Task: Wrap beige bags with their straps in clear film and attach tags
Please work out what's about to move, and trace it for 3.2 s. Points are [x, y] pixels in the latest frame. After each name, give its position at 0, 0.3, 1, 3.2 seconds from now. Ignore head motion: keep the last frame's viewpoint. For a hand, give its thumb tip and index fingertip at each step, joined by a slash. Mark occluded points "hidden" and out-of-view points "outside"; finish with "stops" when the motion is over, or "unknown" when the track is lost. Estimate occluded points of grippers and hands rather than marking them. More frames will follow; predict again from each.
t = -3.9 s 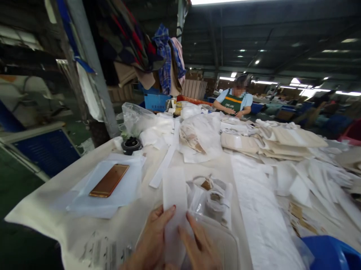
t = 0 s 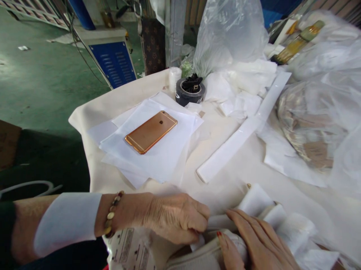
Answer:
beige bag with wrapped straps: [212, 255] [207, 262] outside hidden

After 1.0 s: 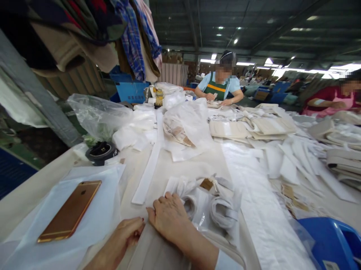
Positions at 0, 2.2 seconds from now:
beige bag with wrapped straps: [166, 251] [243, 119]
left hand: [147, 219]/[138, 234] [228, 111]/[221, 114]
right hand: [150, 210]/[155, 210] [264, 107]/[260, 112]

